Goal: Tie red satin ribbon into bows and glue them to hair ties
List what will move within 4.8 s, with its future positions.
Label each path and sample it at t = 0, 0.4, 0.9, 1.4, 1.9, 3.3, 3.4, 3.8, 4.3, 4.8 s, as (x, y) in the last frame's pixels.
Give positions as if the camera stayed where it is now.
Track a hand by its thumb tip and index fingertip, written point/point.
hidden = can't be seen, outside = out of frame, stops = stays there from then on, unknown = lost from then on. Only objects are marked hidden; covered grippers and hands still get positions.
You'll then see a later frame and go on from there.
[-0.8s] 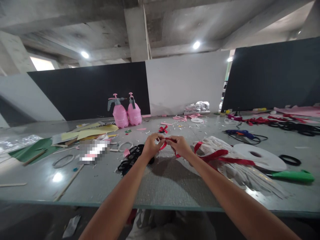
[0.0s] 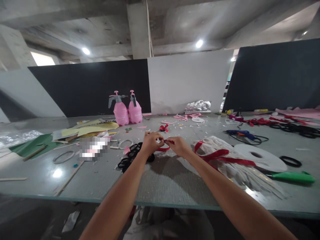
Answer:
red satin ribbon: (166, 146) (162, 146) (165, 146) (167, 144) (165, 147) (167, 145) (166, 144) (171, 138) (168, 143) (168, 144)
left hand: (163, 141)/(164, 141) (154, 131)/(156, 133) (166, 138)/(165, 139) (166, 139)/(166, 141) (164, 144)/(165, 144) (169, 136)/(171, 142) (170, 138)/(170, 143) (169, 138)/(169, 141) (169, 141)/(170, 143) (169, 141)/(170, 144)
right hand: (166, 142)/(166, 146) (165, 142)/(164, 145) (167, 140)/(167, 144) (168, 141)/(166, 143) (167, 144)/(165, 148) (170, 140)/(170, 143) (171, 139)/(172, 143) (175, 136)/(172, 133) (170, 140)/(169, 141) (171, 142)/(170, 143)

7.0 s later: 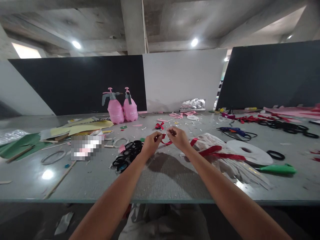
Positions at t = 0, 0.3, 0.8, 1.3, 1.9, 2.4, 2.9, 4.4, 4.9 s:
right hand: (170, 132)/(169, 134) (165, 132)/(164, 132) (167, 132)/(167, 130) (167, 135)/(165, 135) (166, 139)/(165, 141) (167, 139)/(165, 140) (166, 138)/(164, 140) (167, 140)/(166, 141) (167, 137)/(164, 136)

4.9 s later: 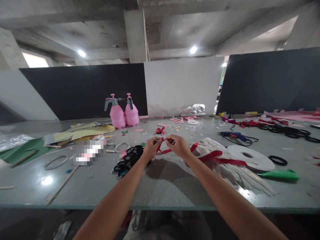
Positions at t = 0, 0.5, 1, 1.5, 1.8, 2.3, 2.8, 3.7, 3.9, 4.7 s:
right hand: (167, 141)/(165, 141) (168, 144)/(166, 143) (173, 139)/(172, 140) (166, 142)/(164, 144) (166, 144)/(166, 147) (166, 143)/(164, 145) (167, 143)/(165, 146) stops

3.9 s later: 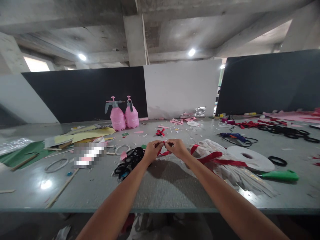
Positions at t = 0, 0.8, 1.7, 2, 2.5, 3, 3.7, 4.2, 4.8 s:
left hand: (164, 144)/(166, 145) (164, 144)/(166, 146) (165, 144)/(167, 145) (166, 144)/(165, 148) (161, 142)/(161, 140) (163, 145)/(164, 143) stops

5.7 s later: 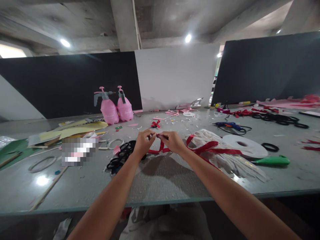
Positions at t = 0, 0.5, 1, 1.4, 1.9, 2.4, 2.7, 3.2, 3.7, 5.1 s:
left hand: (156, 135)/(157, 137) (156, 138)/(157, 138) (157, 136)/(157, 137) (157, 135)/(156, 135) (150, 133)/(150, 134) (160, 137)/(161, 133) (159, 137)/(161, 133) (155, 131)/(157, 136) (158, 133)/(156, 140) (159, 137)/(160, 136)
right hand: (160, 136)/(160, 141) (159, 138)/(160, 143) (159, 139)/(159, 143) (160, 137)/(159, 141) (161, 137)/(161, 141) (162, 134)/(160, 135) (161, 134)/(161, 137) (160, 139)/(160, 140) (159, 140)/(159, 144) (161, 138)/(160, 142)

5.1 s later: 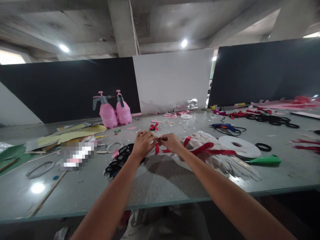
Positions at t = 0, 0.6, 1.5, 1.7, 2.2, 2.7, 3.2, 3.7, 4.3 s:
left hand: (157, 139)/(158, 139) (158, 138)/(159, 138) (154, 138)/(155, 138) (147, 134)/(148, 135) (155, 138)/(156, 137) (156, 141)/(157, 140) (147, 136)/(148, 135) (156, 140)/(156, 139) (156, 142)/(157, 141)

